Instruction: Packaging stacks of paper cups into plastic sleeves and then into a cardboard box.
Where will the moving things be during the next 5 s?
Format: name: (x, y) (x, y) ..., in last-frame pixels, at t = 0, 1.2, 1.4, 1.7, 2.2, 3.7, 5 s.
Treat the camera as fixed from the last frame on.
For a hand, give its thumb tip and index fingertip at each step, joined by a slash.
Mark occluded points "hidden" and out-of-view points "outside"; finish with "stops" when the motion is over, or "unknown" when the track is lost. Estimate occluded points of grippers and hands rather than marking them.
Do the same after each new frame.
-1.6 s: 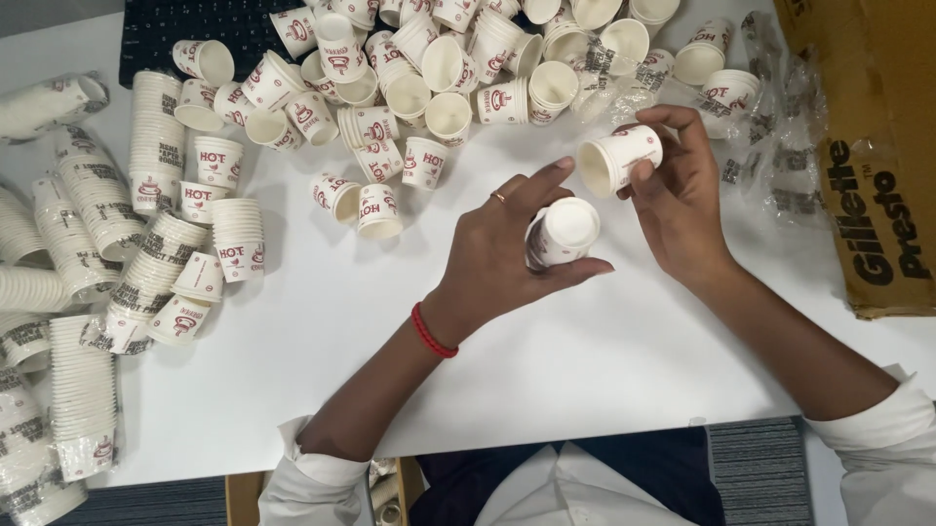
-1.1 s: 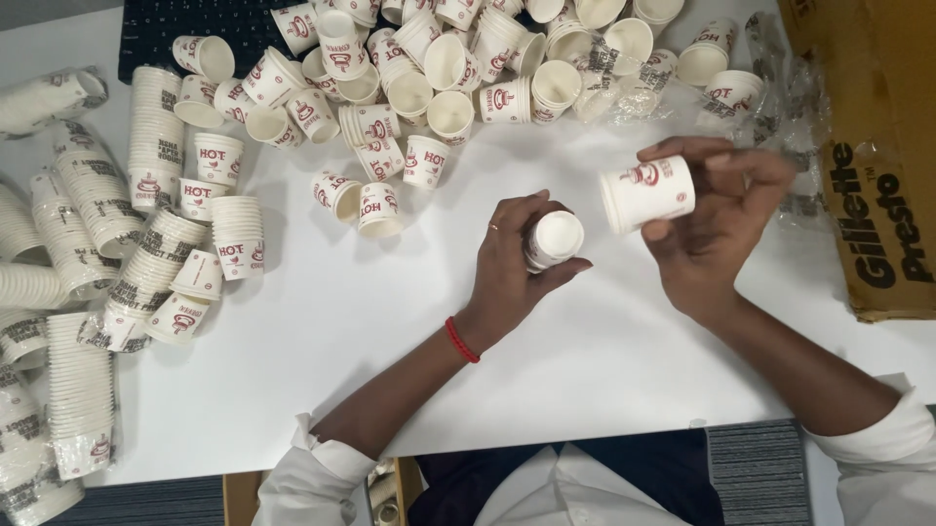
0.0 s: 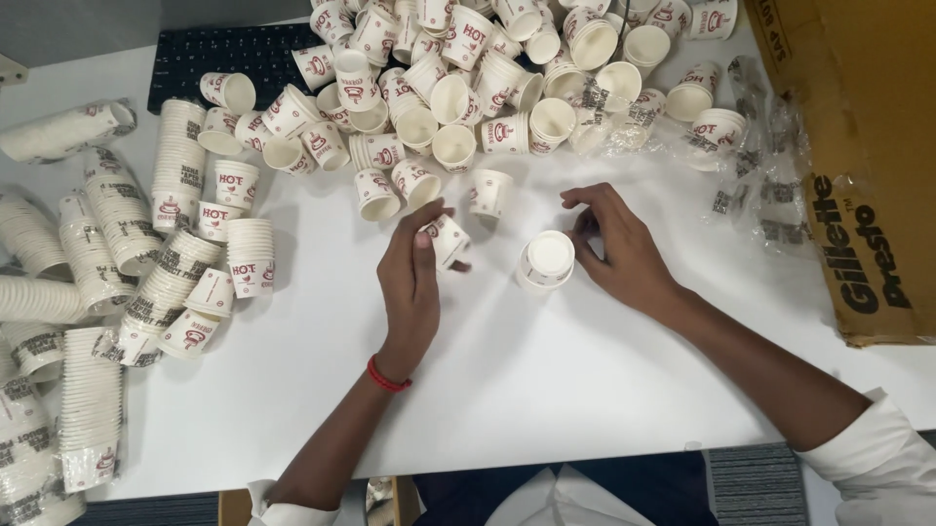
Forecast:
tall stack of paper cups: (546, 262) (559, 264) (558, 263) (557, 261) (561, 264) (571, 288) (571, 288)
clear printed plastic sleeve: (622, 120) (622, 120) (622, 120) (622, 120) (622, 120) (592, 188) (580, 189)
white paper cup with red print: (551, 121) (577, 144) (582, 174) (615, 177) hidden hidden hidden
left hand: (430, 231)/(443, 204) (590, 288)/(565, 233) (589, 290)/(564, 232) (588, 289)/(564, 232) (585, 295)/(564, 233) (551, 247)/(552, 191) (536, 228)/(525, 218)
right hand: (568, 240)/(565, 202) (594, 174)/(563, 133) (598, 189)/(574, 141) (598, 204)/(587, 160) (556, 287)/(542, 224) (566, 247)/(569, 165) (575, 222)/(567, 208)

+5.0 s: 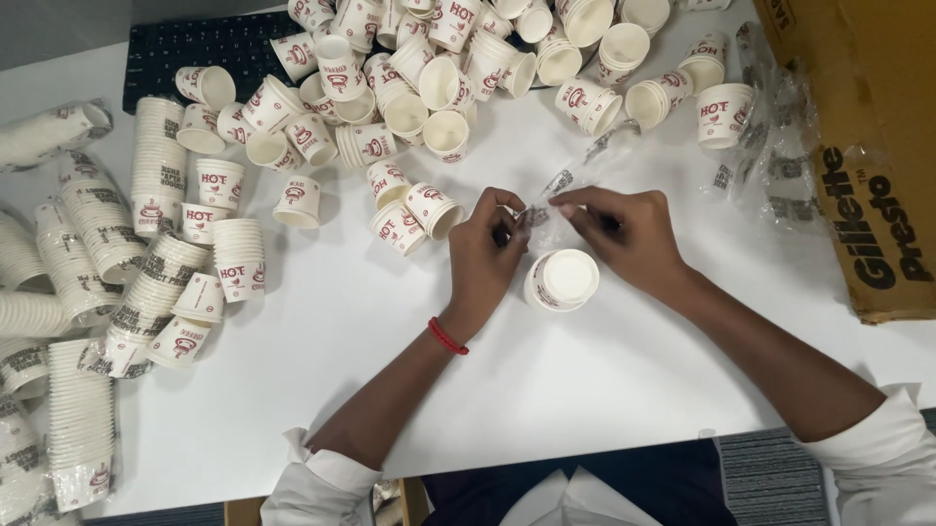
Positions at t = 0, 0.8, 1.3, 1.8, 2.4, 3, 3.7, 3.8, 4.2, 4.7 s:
tall stack of paper cups: (562, 281) (562, 281) (562, 281) (562, 281) (562, 281) (554, 279) (530, 258) (524, 262) (558, 280) (558, 305)
clear printed plastic sleeve: (570, 178) (564, 133) (497, 160) (400, 254) (563, 233) (559, 280) (530, 262) (524, 265) (559, 270) (567, 297)
left hand: (528, 221)/(516, 210) (511, 207)/(537, 197) (488, 188)/(519, 176) (533, 235)/(513, 155) (524, 302)/(530, 285) (522, 317)/(524, 284) (550, 350)/(535, 348) (553, 347)/(534, 345) (547, 304)/(516, 296) (524, 303)/(511, 300)
right hand: (567, 212)/(559, 198) (588, 206)/(593, 195) (631, 211)/(614, 180) (617, 267)/(586, 224) (611, 301)/(598, 285) (586, 326)/(579, 291) (578, 306)/(596, 305) (579, 303)/(598, 303) (606, 281)/(607, 273) (619, 310)/(616, 310)

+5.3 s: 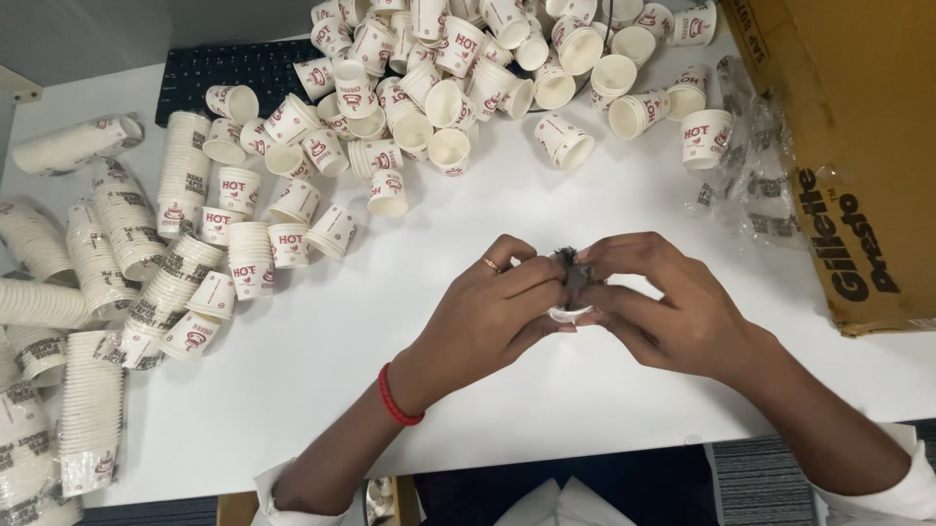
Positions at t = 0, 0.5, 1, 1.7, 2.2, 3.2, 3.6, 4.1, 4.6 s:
tall stack of paper cups: (570, 292) (600, 285) hidden hidden hidden hidden hidden hidden hidden
clear printed plastic sleeve: (570, 281) (602, 279) hidden hidden hidden hidden hidden hidden hidden
short stack of paper cups: hidden hidden hidden hidden hidden (538, 301) (534, 274) (518, 275) (529, 276)
few nested paper cups: (563, 142) (563, 142) (563, 142) (563, 142) (563, 142) (570, 180) (544, 238) (527, 257) hidden
left hand: (566, 327)/(567, 298) (605, 344)/(625, 307) (382, 358)/(366, 343) (406, 283)/(390, 229) (434, 201)/(426, 154) (554, 307)/(542, 277) (555, 298)/(526, 245) (542, 302)/(502, 242) (520, 306)/(512, 240)
right hand: (585, 316)/(594, 302) (620, 292)/(628, 282) (588, 305)/(570, 297) (662, 187)/(671, 153) (603, 159)/(594, 102) (576, 208)/(589, 139) (546, 271)/(571, 228) (540, 291)/(535, 260) (543, 288)/(535, 251)

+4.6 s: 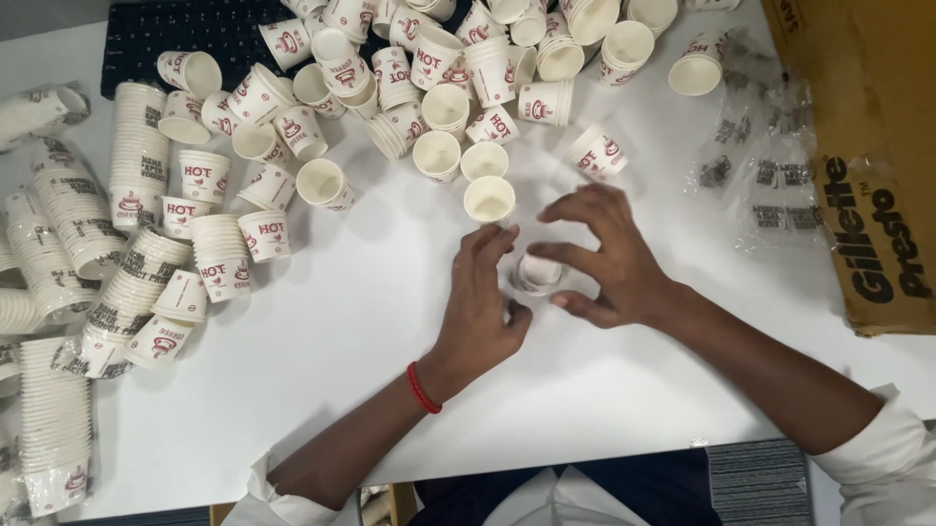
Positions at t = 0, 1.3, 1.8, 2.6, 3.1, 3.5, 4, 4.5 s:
white paper cup with red print: (488, 200) (572, 274) hidden hidden hidden hidden hidden hidden
white paper cup with red print: (484, 162) (484, 162) (484, 162) (480, 244) (533, 274) hidden hidden hidden
white paper cup with red print: (546, 104) (546, 104) (546, 104) (546, 104) (546, 104) (546, 104) (566, 115) (585, 216)
left hand: (524, 302)/(518, 234) (544, 299)/(502, 218) (485, 226)/(470, 185) (508, 251)/(490, 208) (566, 277)/(540, 235) (567, 285)/(554, 228) (580, 297)/(555, 256) (579, 299)/(554, 237)
right hand: (551, 286)/(544, 246) (558, 296)/(553, 256) (530, 302)/(535, 262) (557, 232)/(550, 199) (561, 218)/(566, 179) (555, 163)/(542, 111) (559, 163)/(573, 126) (579, 239)/(609, 190)

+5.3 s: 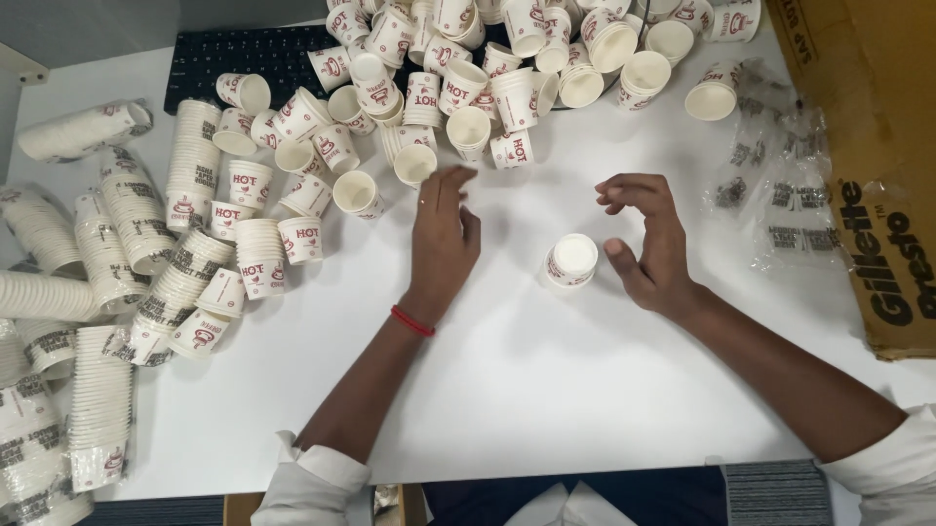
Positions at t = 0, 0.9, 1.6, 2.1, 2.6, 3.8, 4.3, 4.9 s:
white paper cup with red print: hidden (442, 133) (569, 205) (640, 189) (574, 267) hidden hidden hidden
white paper cup with red print: hidden hidden (590, 154) (590, 154) (590, 154) (585, 271) hidden hidden
white paper cup with red print: hidden hidden hidden (600, 202) (600, 202) (623, 178) (582, 258) hidden
white paper cup with red print: hidden hidden (452, 168) (452, 168) (452, 168) (452, 168) (452, 168) (495, 189)
left hand: (469, 220)/(477, 173) (458, 165)/(444, 105) (560, 239)/(576, 203) (559, 250)/(576, 201) (575, 217)/(602, 177) (613, 307)/(599, 250) (584, 333)/(586, 228) (463, 189)/(449, 153)
right hand: (605, 238)/(614, 195) (599, 206)/(600, 186) (586, 217)/(583, 178) (660, 198)/(667, 164) (583, 290)/(582, 253) (619, 182)/(644, 154) (574, 292)/(577, 251) (624, 189)/(615, 181)

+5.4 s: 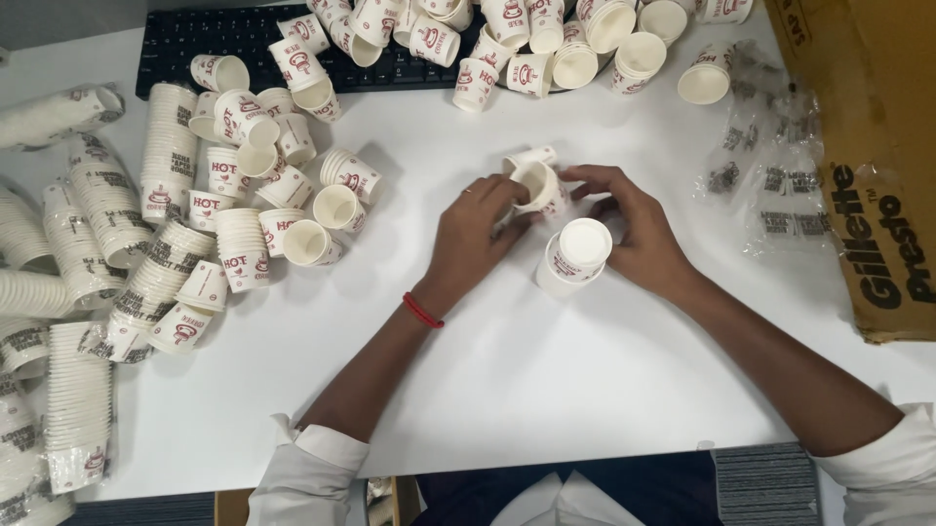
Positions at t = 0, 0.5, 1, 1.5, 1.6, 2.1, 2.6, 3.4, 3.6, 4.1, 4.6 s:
white paper cup with red print: (524, 190) (485, 203) (513, 189) (551, 230) (548, 243) (587, 264) hidden hidden hidden hidden hidden
few nested paper cups: (543, 191) (591, 177) (595, 180) (583, 185) (580, 186) (567, 191) (592, 180) (583, 191) (577, 194) (633, 161) (601, 231)
white paper cup with red print: hidden hidden hidden hidden hidden hidden hidden hidden hidden (536, 186) (509, 166)
left hand: (532, 219)/(521, 198) (505, 187)/(504, 158) (537, 197)/(521, 123) (608, 253)/(615, 212) (613, 262)/(614, 202) (634, 286)/(605, 248) (601, 282)/(566, 210) (520, 204)/(540, 198) (546, 213)/(538, 193) (520, 196)/(510, 185) (524, 198)/(484, 135)
right hand: (570, 237)/(573, 178) (621, 171)/(607, 157) (600, 186)/(597, 158) (598, 198)/(593, 172) (593, 202)/(592, 171) (579, 226)/(579, 173) (620, 172)/(616, 156) (590, 209)/(597, 166) (589, 211)/(589, 168) (654, 156)/(654, 131) (605, 255)/(609, 204)

